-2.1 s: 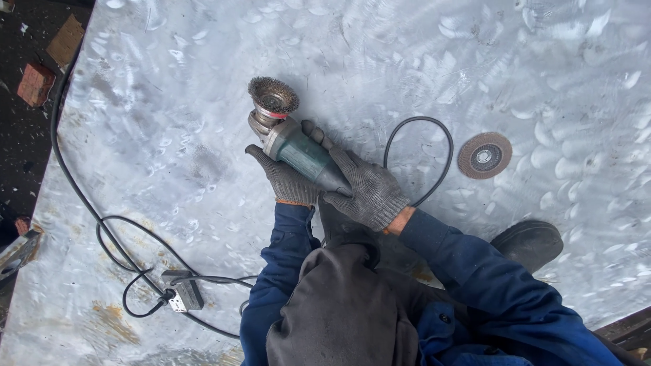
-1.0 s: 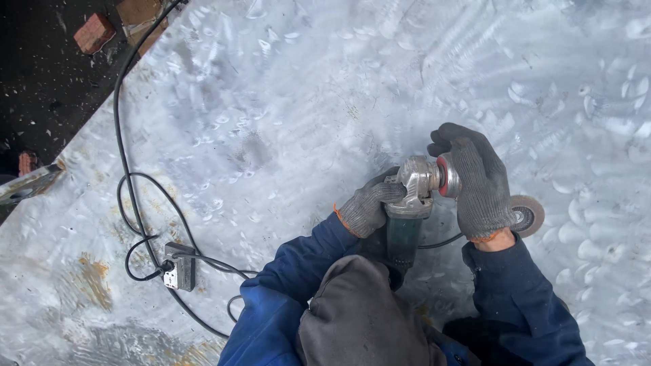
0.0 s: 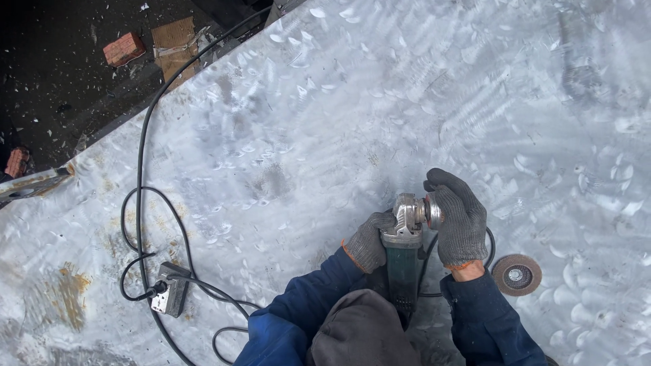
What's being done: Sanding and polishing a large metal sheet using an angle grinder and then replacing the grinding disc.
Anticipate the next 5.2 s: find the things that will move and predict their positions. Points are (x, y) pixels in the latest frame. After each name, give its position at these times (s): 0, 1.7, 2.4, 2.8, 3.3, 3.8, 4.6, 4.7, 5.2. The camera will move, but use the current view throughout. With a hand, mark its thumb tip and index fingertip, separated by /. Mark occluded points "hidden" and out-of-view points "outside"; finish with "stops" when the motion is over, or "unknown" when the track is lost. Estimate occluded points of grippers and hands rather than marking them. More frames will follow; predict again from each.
green angle grinder: (403, 256) (375, 241) (384, 244) (396, 247) (406, 234) (441, 214) (453, 221) (454, 220) (441, 222)
wire cup brush: (434, 210) (427, 195) (440, 199) (451, 206) (572, 222) (559, 221) stops
brown flap disc: (516, 274) (516, 274) (516, 274) (516, 274) (516, 274) (516, 274) (509, 278) (512, 277) (436, 175)
left hand: (402, 228)/(413, 225) (368, 206)/(371, 192) (366, 197)/(388, 189) (378, 203)/(401, 200) (386, 184)/(426, 201) (408, 174)/(405, 164) (444, 185)/(445, 163) (444, 186)/(442, 160) (405, 171)/(404, 166)
right hand: (439, 192)/(434, 177) (439, 229)/(466, 190) (456, 226)/(477, 192) (459, 224)/(486, 196) (500, 234)/(528, 212) (423, 249)/(463, 223) (489, 286)/(528, 262) (490, 287)/(526, 261) (420, 199)/(452, 155)

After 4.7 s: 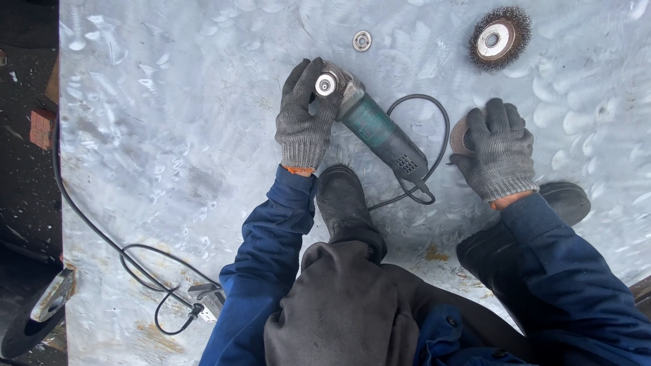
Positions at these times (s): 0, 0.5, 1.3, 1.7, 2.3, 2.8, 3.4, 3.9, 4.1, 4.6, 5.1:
green angle grinder: (370, 123) (360, 133) (366, 130) stops
brown flap disc: (474, 136) (322, 87) (331, 88) (333, 86) (334, 83) stops
metal lock nut: (362, 41) (362, 41) (364, 49) (312, 94) (317, 92) stops
left hand: (337, 94)/(318, 66) (285, 107)/(292, 96) (316, 101)/(315, 100) (319, 101)/(316, 106) (318, 101)/(317, 107) (314, 103)/(320, 102) (316, 108)/(319, 91) (316, 104)/(318, 96) (315, 102)/(316, 93) (315, 97)/(314, 94) (311, 93)/(310, 100)
right hand: (451, 163)/(473, 115) (321, 125)/(312, 59) (364, 48)/(370, 37) (329, 83)/(332, 67) (324, 104)/(326, 84) (323, 102)/(320, 87) (326, 102)/(323, 78) (326, 101)/(328, 73) (326, 101)/(322, 75) (326, 99)/(323, 74) (332, 103)/(318, 79)

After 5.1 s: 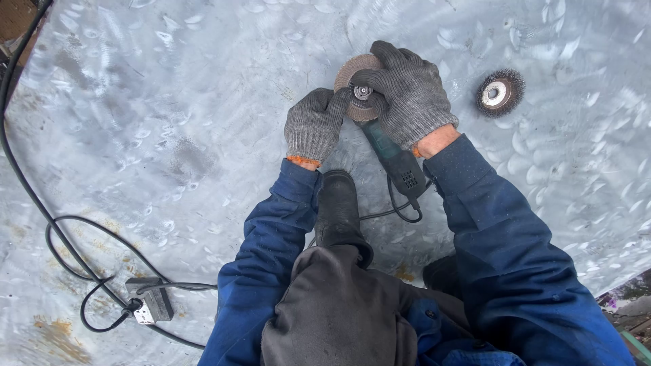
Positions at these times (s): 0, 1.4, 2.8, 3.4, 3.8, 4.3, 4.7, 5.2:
right hand: (365, 108)/(360, 82) (364, 104)/(376, 79) (360, 103)/(369, 78) (355, 115)/(370, 74) (360, 101)/(365, 79) (361, 104)/(367, 78) (360, 104)/(369, 77) (360, 100)/(372, 81)

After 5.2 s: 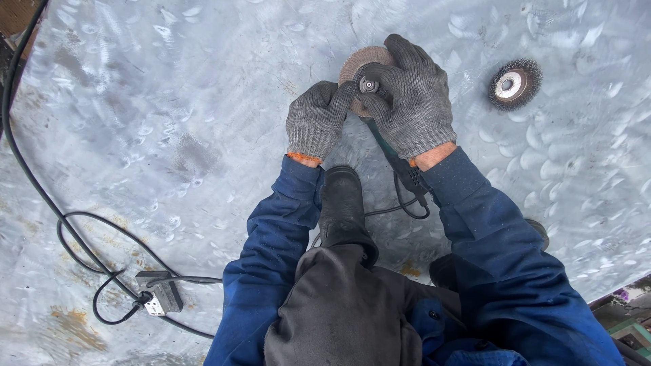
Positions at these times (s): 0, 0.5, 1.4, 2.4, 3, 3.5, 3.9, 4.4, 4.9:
left hand: (348, 98)/(346, 91) (351, 95)/(345, 95) (350, 99)/(345, 94) (347, 98)/(340, 103) (350, 96)/(342, 100) (349, 95)/(341, 102) (350, 92)/(342, 100) (347, 97)/(340, 103) (350, 101)/(347, 97)
right hand: (364, 97)/(376, 77) (362, 113)/(379, 79) (361, 92)/(383, 68) (363, 105)/(369, 76) (362, 100)/(375, 74) (362, 96)/(375, 74) (363, 96)/(377, 73) (361, 99)/(368, 75) (370, 96)/(386, 78)

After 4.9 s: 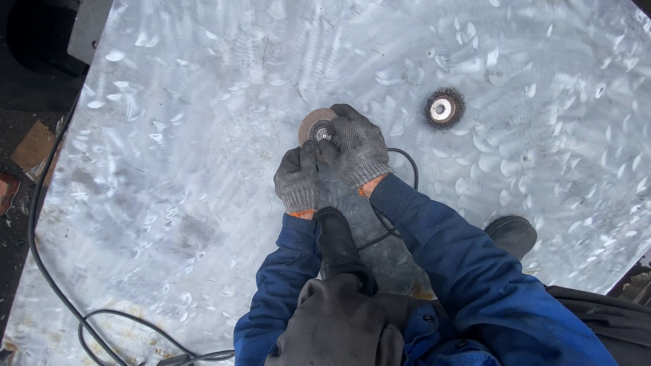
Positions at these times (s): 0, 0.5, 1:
wire cup brush: (444, 108) (442, 106) (270, 185)
left hand: (313, 148)/(311, 145) (335, 179)/(343, 187) (268, 188)/(261, 175)
right hand: (326, 140)/(335, 123) (417, 126)/(469, 89) (336, 189)/(355, 133)

